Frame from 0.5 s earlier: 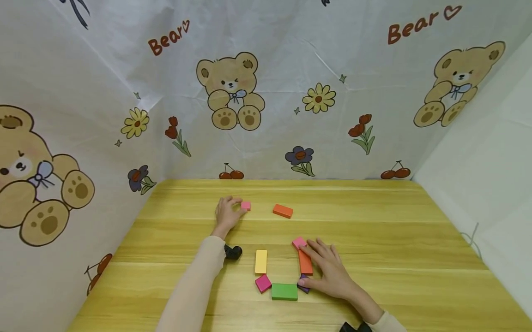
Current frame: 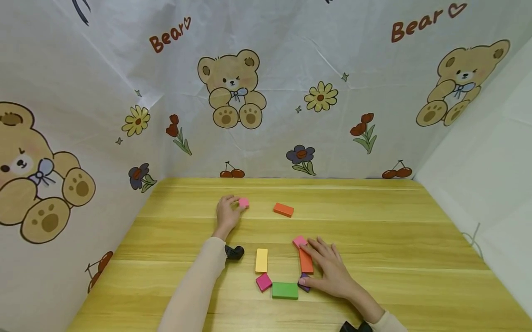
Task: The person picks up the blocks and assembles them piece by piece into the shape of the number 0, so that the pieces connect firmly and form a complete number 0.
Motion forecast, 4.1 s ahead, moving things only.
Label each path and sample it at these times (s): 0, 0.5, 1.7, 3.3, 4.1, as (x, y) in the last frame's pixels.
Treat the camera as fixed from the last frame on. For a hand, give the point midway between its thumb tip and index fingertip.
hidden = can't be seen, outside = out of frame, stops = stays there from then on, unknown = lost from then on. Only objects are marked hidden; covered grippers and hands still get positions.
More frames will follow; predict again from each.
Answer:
small pink square block: (244, 203) (248, 204) (266, 241) stops
left hand: (245, 203) (249, 203) (269, 240) (269, 237) (269, 252)

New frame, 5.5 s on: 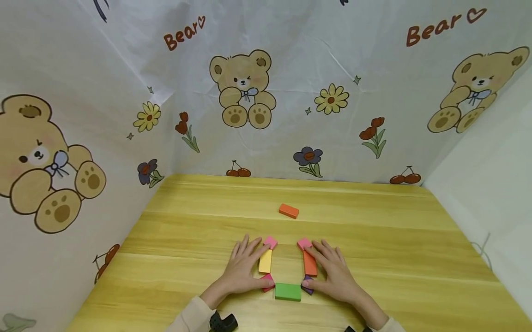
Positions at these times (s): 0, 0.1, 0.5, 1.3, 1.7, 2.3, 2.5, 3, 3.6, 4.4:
orange rectangular block: (288, 211) (288, 211) (288, 211) (288, 211) (288, 211) (289, 211) (289, 212) (291, 217) (288, 231) (286, 236)

